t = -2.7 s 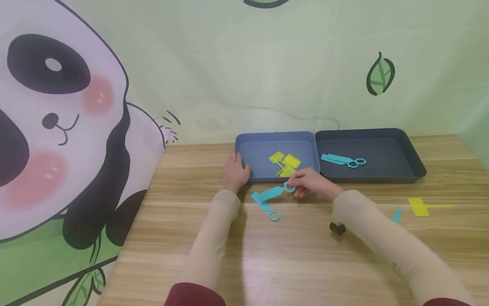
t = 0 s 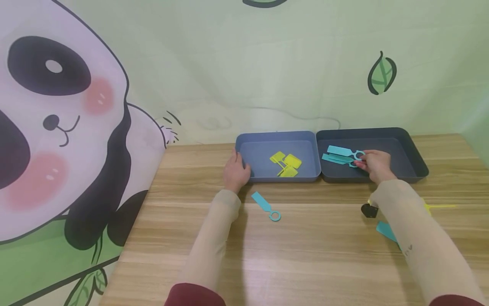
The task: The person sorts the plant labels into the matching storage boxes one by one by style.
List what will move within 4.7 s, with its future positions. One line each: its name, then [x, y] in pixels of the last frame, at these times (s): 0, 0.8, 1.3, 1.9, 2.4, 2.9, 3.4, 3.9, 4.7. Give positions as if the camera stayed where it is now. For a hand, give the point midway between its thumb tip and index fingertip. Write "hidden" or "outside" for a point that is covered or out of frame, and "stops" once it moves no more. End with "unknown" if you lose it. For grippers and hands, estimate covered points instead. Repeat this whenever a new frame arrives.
right hand: [351, 155] [347, 159] [347, 161] [340, 154] [322, 158] [306, 169] [293, 184] [284, 191] [270, 202]

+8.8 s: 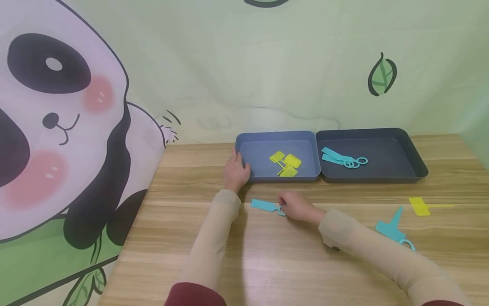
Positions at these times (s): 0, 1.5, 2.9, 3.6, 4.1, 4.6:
teal ring-top plant label: [270, 207] [280, 185] [328, 155] [341, 154] stops
right hand: [276, 202] [286, 184] [330, 158] [343, 157] [348, 159] [348, 161]

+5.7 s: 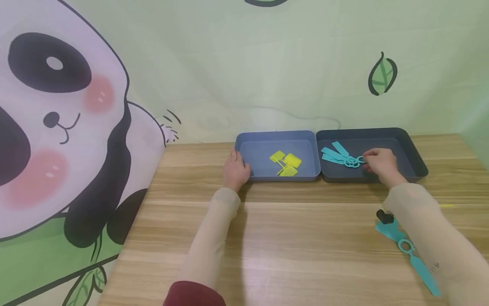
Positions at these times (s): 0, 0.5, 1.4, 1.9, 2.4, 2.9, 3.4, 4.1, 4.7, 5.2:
teal T-shaped plant label: [391, 229] [391, 229] [391, 229] [391, 229] [391, 229] [392, 226] [387, 222] [383, 220] [380, 216] [379, 215]
right hand: [353, 157] [358, 160] [370, 181] [376, 193] [379, 200] [382, 205] [379, 204] [381, 209] stops

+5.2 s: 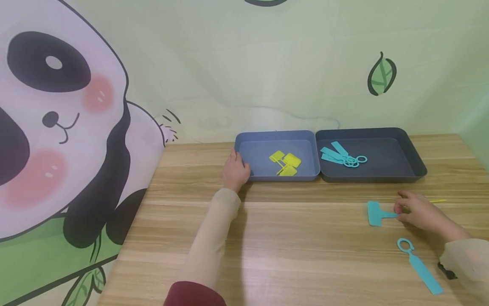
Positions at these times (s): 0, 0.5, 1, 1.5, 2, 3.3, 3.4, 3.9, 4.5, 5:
teal T-shaped plant label: [379, 214] [381, 205] [375, 188] [367, 176] [358, 167] [325, 164] [323, 164] [312, 164] [304, 157] [295, 157]
right hand: [382, 211] [385, 208] [376, 196] [367, 188] [357, 182] [332, 169] [330, 168] [321, 165] [315, 159] [305, 158]

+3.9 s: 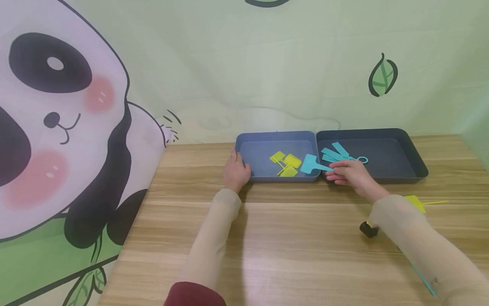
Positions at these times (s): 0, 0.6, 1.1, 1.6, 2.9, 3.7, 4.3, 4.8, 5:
teal T-shaped plant label: [313, 165] [305, 158] [296, 157] [290, 156] [280, 167] stops
right hand: [322, 166] [316, 159] [306, 159] [298, 160] [291, 166] [290, 166] [293, 172] [308, 169] [315, 169]

